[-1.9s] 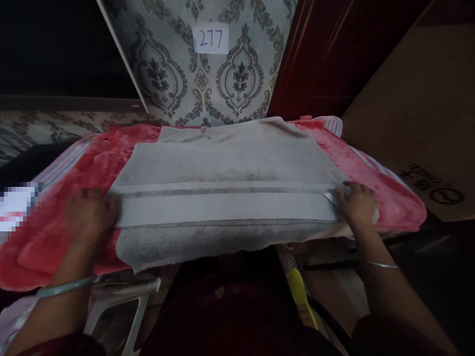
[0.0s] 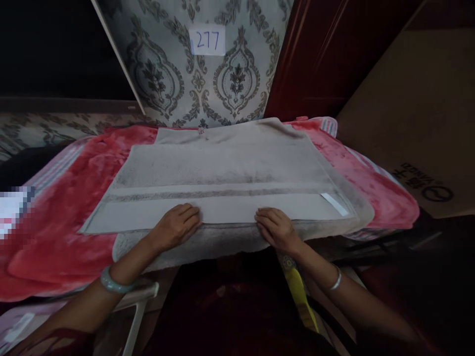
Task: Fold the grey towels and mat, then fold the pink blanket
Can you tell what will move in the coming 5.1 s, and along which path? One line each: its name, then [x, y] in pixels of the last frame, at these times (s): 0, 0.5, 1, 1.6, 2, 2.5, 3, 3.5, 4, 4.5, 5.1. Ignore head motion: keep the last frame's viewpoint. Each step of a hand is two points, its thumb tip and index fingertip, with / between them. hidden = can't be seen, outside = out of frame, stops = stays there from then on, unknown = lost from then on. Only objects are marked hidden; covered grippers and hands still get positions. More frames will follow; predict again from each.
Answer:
left hand: [199, 221]/[199, 223] [220, 213]/[227, 195] [232, 235]/[243, 211] [227, 235]/[237, 214] [205, 222]/[211, 204] [206, 224]/[212, 206] [182, 218]/[182, 200] [182, 220]/[182, 200] [158, 221]/[151, 202] [155, 221]/[148, 202] [133, 220]/[127, 206]
right hand: [260, 224]/[252, 221] [239, 214]/[230, 199] [216, 181]/[208, 172] [213, 158]/[210, 151] [190, 180]/[181, 172] [190, 157]/[189, 150] [167, 179]/[160, 172] [169, 158]/[168, 152] [144, 175]/[139, 169] [142, 163]/[140, 158] [130, 168]/[130, 160]

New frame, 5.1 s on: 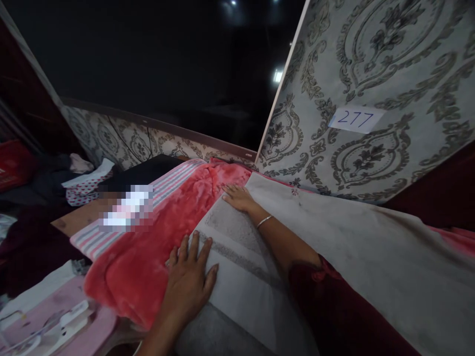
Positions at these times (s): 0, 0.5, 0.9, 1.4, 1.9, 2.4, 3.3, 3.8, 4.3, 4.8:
left hand: [211, 264]/[210, 241] [209, 260]/[208, 239] [210, 253]/[207, 235] outside outside outside [401, 271]/[401, 259] [446, 289]/[436, 275] [472, 295]/[462, 278] outside
right hand: [223, 196]/[223, 187] [229, 192]/[229, 181] [303, 255]/[292, 234] [346, 270]/[334, 246] [345, 233]/[337, 219] [412, 346]/[388, 300] outside/[396, 315] outside/[442, 344] outside/[459, 354] outside

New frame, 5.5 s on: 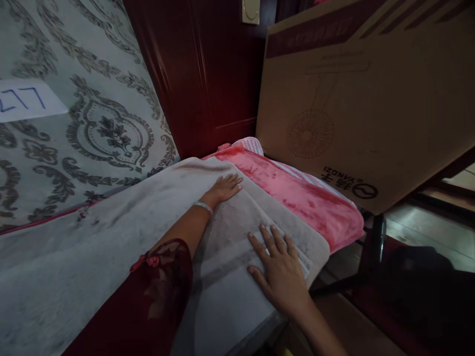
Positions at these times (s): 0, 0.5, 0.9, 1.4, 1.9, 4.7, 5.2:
small grey striped towel: [148, 262] [148, 262] [148, 262] [148, 262] [148, 262] [169, 251] [157, 265]
left hand: [241, 188]/[242, 180] [239, 194]/[237, 181] [225, 213]/[227, 198] [208, 230]/[211, 211] [171, 226]/[172, 211] outside unknown
right hand: [250, 264]/[247, 235] [250, 261]/[248, 234] [251, 261]/[249, 234] [253, 260]/[252, 235] [253, 259]/[252, 235] [240, 284]/[234, 255] [238, 285]/[234, 254]

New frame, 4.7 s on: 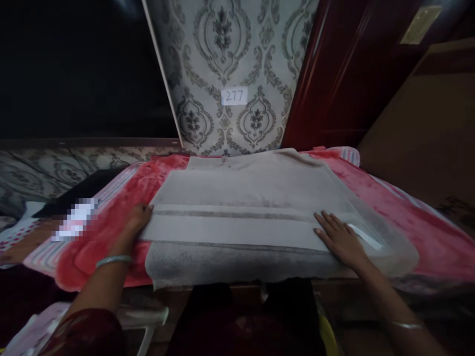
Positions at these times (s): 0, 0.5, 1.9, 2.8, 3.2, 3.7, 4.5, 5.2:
small grey striped towel: [246, 201] [244, 201] [265, 210] [264, 213] [263, 212] [265, 211] [266, 209] [260, 207]
left hand: [153, 205]/[152, 210] [158, 203]/[153, 208] [212, 184]/[209, 178] [219, 192]/[219, 181] [222, 192]/[215, 181] [222, 193]/[214, 181] [218, 208]/[214, 198] [221, 228]/[219, 210]
right hand: [314, 228]/[311, 214] [313, 228]/[311, 215] [266, 196]/[260, 182] [265, 180]/[261, 173] [264, 179]/[263, 172] [263, 182]/[264, 172] [239, 176]/[232, 168] [244, 174]/[245, 171]

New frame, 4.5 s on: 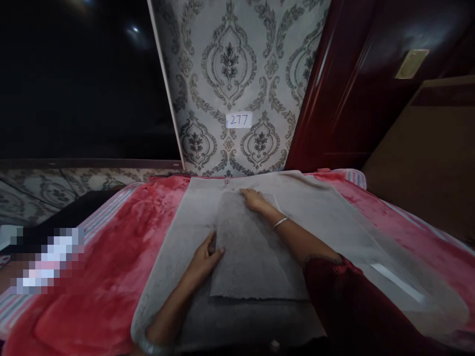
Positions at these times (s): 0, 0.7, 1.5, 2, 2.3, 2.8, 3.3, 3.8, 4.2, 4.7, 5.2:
small grey striped towel: [278, 242] [272, 241] [230, 243] [236, 239] [234, 232] [234, 232] [234, 232] [234, 232] [232, 230] [237, 230] [239, 226]
left hand: [227, 245]/[220, 229] [230, 272]/[227, 246] [149, 275]/[153, 261] [161, 264]/[166, 246] [212, 230]/[218, 215] [233, 213]/[227, 200] [225, 201]/[226, 200] [222, 196]/[225, 194] [223, 195]/[224, 195] [223, 196]/[226, 196] [228, 196]/[226, 196]
right hand: [246, 201]/[237, 192] [251, 199]/[251, 195] [203, 203]/[203, 195] [241, 201]/[239, 192] [288, 210]/[286, 198] [311, 228]/[310, 222] [311, 230]/[309, 224] [248, 273]/[228, 265] [232, 278]/[225, 274] [237, 282]/[227, 278] [230, 299]/[219, 271]

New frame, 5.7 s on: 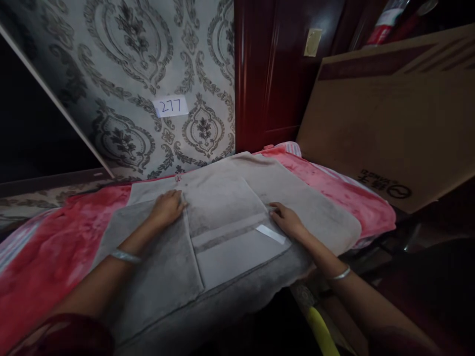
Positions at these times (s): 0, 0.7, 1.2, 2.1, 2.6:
small grey striped towel: [190, 227] [193, 240] [162, 253] [170, 253] [169, 252]
left hand: [184, 203]/[181, 193] [197, 227]/[197, 211] [121, 231]/[138, 229] [124, 270]/[135, 246] [123, 273]/[127, 250]
right hand: [271, 213]/[267, 206] [254, 202]/[245, 201] [127, 245]/[119, 233] [203, 223]/[204, 216] [200, 226]/[199, 217]

